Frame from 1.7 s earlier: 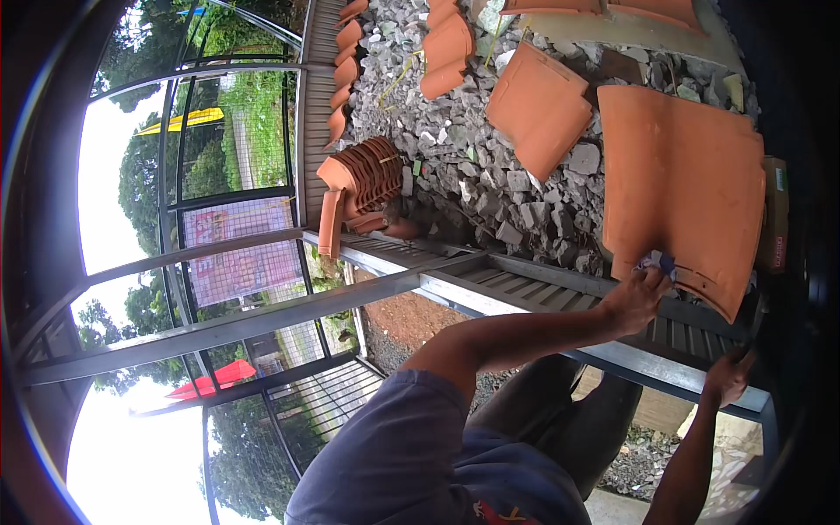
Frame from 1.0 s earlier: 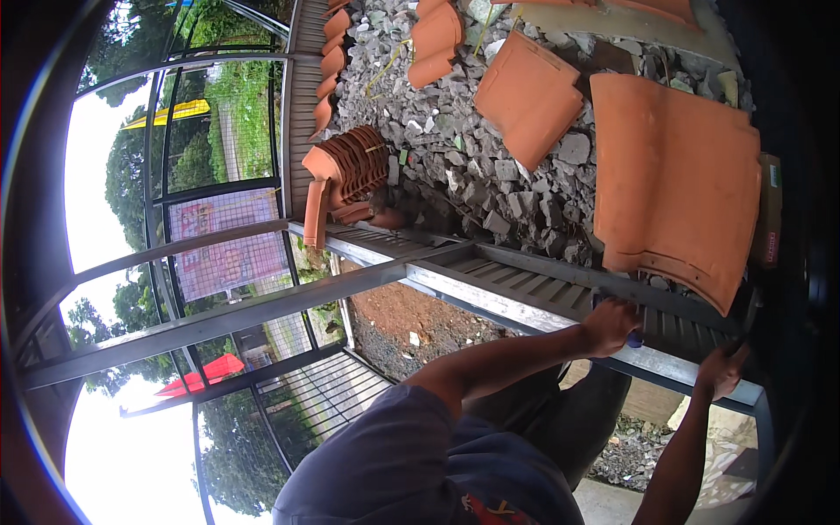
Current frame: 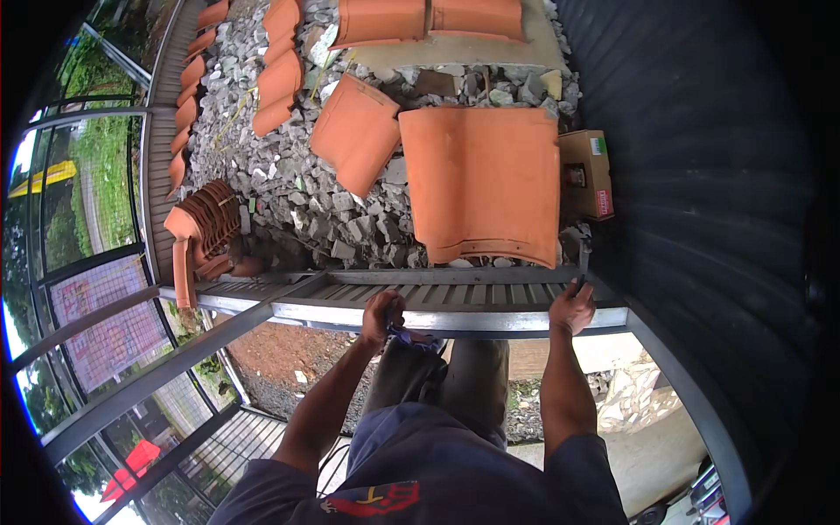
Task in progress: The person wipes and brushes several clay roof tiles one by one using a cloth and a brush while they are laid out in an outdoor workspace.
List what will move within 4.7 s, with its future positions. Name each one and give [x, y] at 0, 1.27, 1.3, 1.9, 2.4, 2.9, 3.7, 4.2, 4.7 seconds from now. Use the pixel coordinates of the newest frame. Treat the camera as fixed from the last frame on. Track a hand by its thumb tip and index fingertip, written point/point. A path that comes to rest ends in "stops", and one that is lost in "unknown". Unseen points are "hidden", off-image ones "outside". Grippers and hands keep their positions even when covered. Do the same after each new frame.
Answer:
blue and white cloth: [412, 337] [377, 417] [374, 412] [164, 408] [160, 389] [190, 428] hidden hidden hidden
small dark-handled brush: [581, 266] [521, 190] [522, 188] [371, 211] [322, 246] [327, 178] [313, 99] [426, 145] [386, 216]
orange clay roof tile: [482, 184] [466, 187] [467, 186] [376, 259] [299, 248] [308, 185] [329, 146] [363, 134] [343, 138]
left hand: [389, 290]/[399, 305] [367, 409]/[369, 405] [361, 403]/[363, 398] [155, 425]/[154, 415] [150, 404]/[166, 421] [168, 422]/[186, 457] [162, 420]/[179, 457] [163, 407]/[180, 440] [154, 405]/[172, 428]
right hand: [574, 282]/[581, 285] [528, 218]/[541, 221] [529, 218]/[542, 220] [404, 231]/[413, 223] [336, 244]/[337, 232] [332, 147]/[330, 150] [318, 103]/[321, 96] [400, 145]/[403, 152] [380, 226]/[395, 219]

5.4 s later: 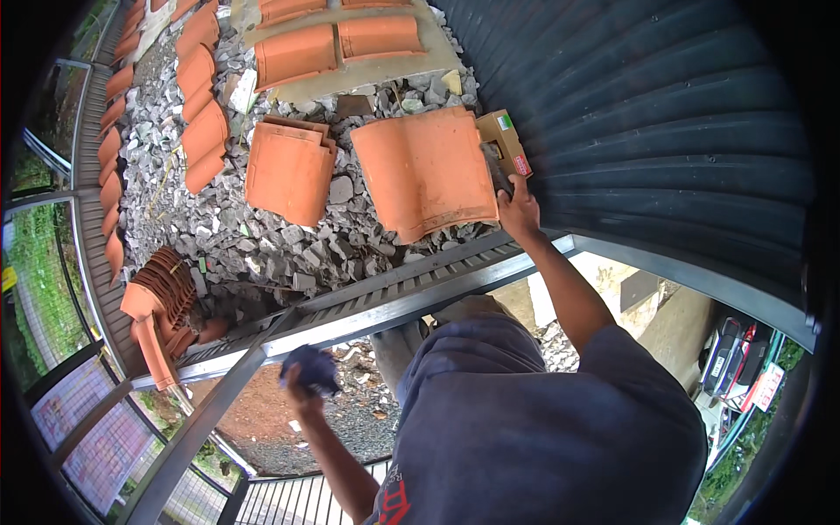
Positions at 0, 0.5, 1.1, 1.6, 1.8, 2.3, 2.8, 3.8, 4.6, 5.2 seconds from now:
blue and white cloth: [312, 369] [369, 99] [418, 182] [467, 214] [485, 250] [449, 162] [433, 115] [395, 132] [399, 134] [392, 108]
small dark-handled brush: [497, 171] [529, 227] [526, 229] [527, 237] [524, 232] [521, 223] [528, 224] [529, 231] [527, 227] hidden
left hand: [296, 366]/[298, 353] [381, 115]/[390, 96] [408, 167]/[398, 170] [474, 225]/[470, 213] [482, 256]/[483, 246] [452, 176]/[462, 151] [434, 124]/[433, 100] [395, 141]/[410, 126] [396, 147]/[410, 129] [393, 125]/[399, 100]
right hand: [501, 194]/[508, 181] [528, 236]/[533, 226] [527, 239]/[531, 230] [530, 245]/[534, 237] [526, 245]/[530, 234] [526, 240]/[529, 230] [532, 239]/[535, 230] [528, 240]/[532, 232] [529, 235]/[532, 226] [536, 241]/[539, 234]

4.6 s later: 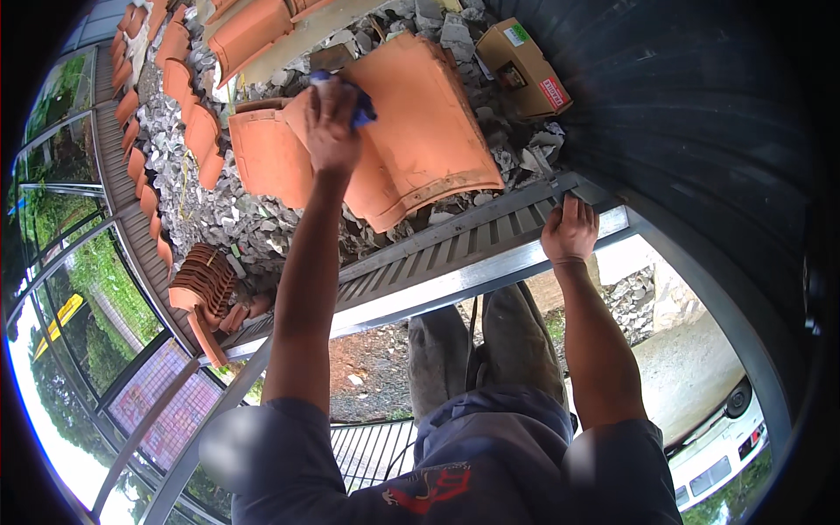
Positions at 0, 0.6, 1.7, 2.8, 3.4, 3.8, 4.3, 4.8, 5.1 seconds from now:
blue and white cloth: [343, 100] [314, 75] [327, 148] [490, 186] [477, 151] [411, 62] [426, 209] [348, 131] [431, 238]
small dark-handled brush: [558, 194] hidden [565, 162] [568, 189] [562, 193] [563, 193] [557, 189] [556, 187] [564, 199]
left hand: [346, 116]/[354, 88] [326, 94]/[315, 64] [353, 159]/[331, 135] [505, 206]/[506, 176] [483, 174]/[507, 155] [422, 70]/[421, 40] [433, 226]/[443, 207] [355, 145]/[365, 116] [414, 241]/[422, 227]
right hand: [562, 207]/[566, 194] [577, 211]/[581, 200] [568, 188]/[578, 177] [574, 212]/[580, 196] [564, 211]/[569, 200] [563, 209]/[568, 198] [562, 207]/[569, 193] [561, 205]/[567, 195] [566, 210]/[571, 199]

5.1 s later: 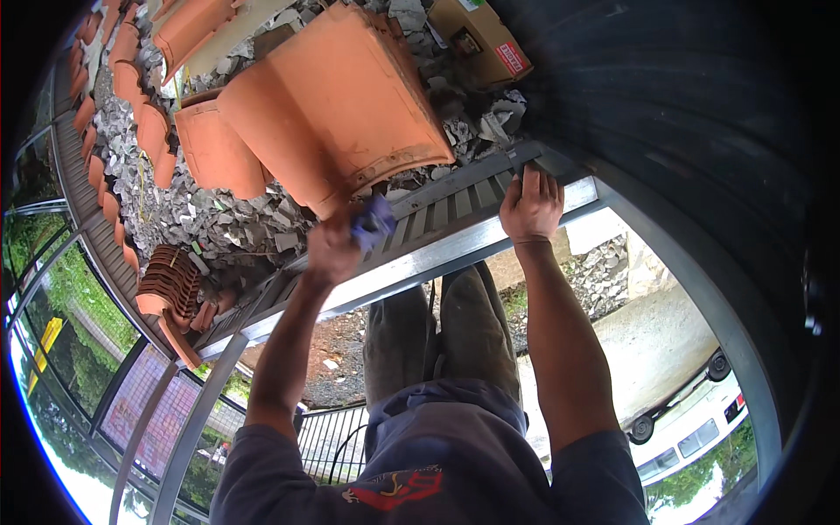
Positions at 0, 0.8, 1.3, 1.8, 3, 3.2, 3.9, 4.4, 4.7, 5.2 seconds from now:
blue and white cloth: [371, 220] [415, 179] [396, 171] [285, 217] [403, 190] [353, 191] [447, 183] [408, 165] [387, 161] [254, 82]
left hand: [353, 225]/[361, 209] [416, 185]/[412, 161] [397, 186]/[393, 169] [287, 210]/[270, 211] [404, 195]/[387, 169] [364, 206]/[346, 186] [436, 174]/[441, 170] [409, 168]/[413, 172] [391, 157]/[389, 150] [248, 74]/[236, 64]

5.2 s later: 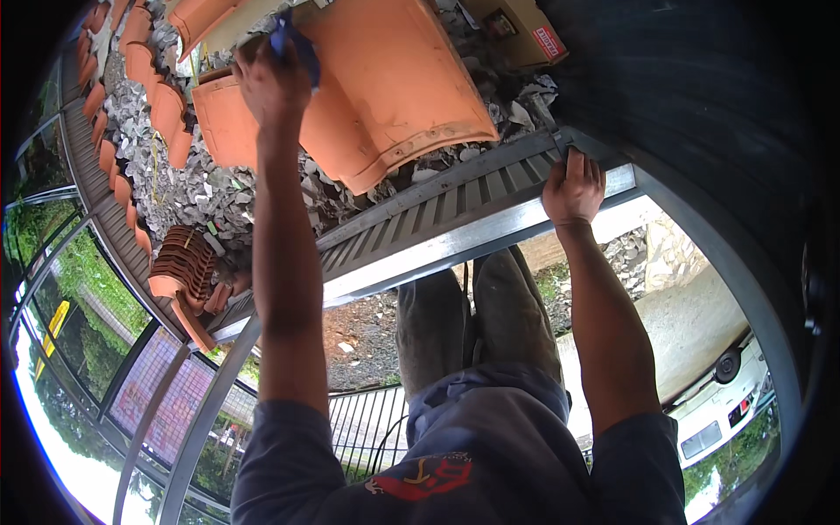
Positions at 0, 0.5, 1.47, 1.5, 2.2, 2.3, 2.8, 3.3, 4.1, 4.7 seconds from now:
blue and white cloth: [294, 50] [428, 193] [587, 116] [580, 149] [318, 477] [295, 503] outside [210, 513] hidden hidden
small dark-handled brush: [559, 143] [550, 140] [572, 156] [569, 151] [471, 30] [452, 28] [471, 30] [435, 42] [184, 185] [208, 114]
orange clay roof tile: [375, 87] [375, 87] [375, 87] [375, 87] [371, 85] [366, 85] [378, 76] [329, 103] [188, 220] [232, 128]
left hand: [288, 40]/[274, 31] [404, 175]/[400, 163] [553, 90]/[547, 85] [563, 140]/[558, 127] [301, 484]/[309, 475] [286, 516]/[288, 507] [193, 523]/[191, 524] [194, 494]/[203, 495] [242, 458]/[258, 453] [246, 462]/[263, 459]
right hand: [564, 162]/[569, 148] [558, 162]/[564, 149] [571, 164]/[579, 149] [574, 165]/[581, 150] [460, 67]/[490, 47] [449, 68]/[472, 31] [465, 63]/[493, 54] [421, 88]/[439, 73] [165, 163]/[158, 169] [199, 102]/[198, 107]

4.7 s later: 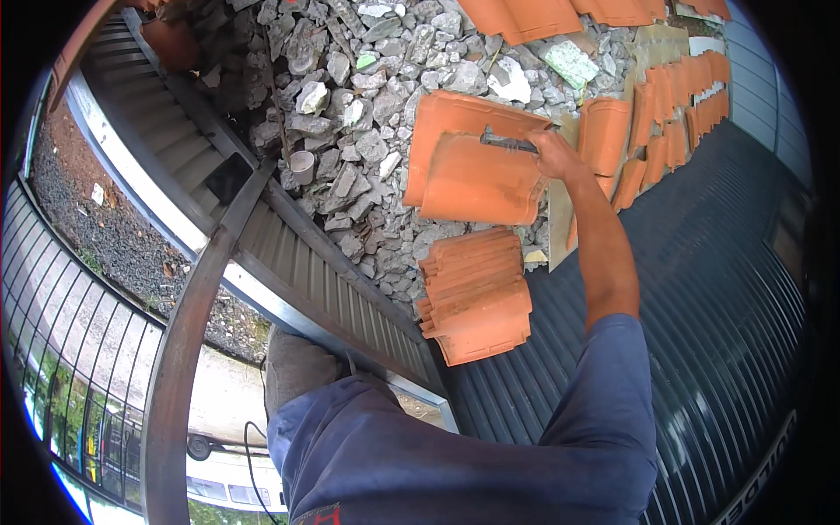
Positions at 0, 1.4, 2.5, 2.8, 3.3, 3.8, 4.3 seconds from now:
blue and white cloth: hidden [324, 365] [509, 299] [512, 302] [539, 306] [420, 350] [548, 316]
small dark-handled brush: [511, 142] [432, 347] [424, 355] [429, 359] stops
orange clay roof tile: [483, 180] [474, 125] stops
left hand: [116, 500]/[113, 477] [328, 376]/[316, 347] [503, 305]/[513, 293] [497, 305]/[511, 310] [530, 305]/[546, 306] [428, 345]/[433, 338] [542, 320]/[549, 314]
right hand: [534, 152]/[528, 140] [422, 351]/[421, 353] [415, 364]/[419, 368] [420, 367]/[423, 371] stops

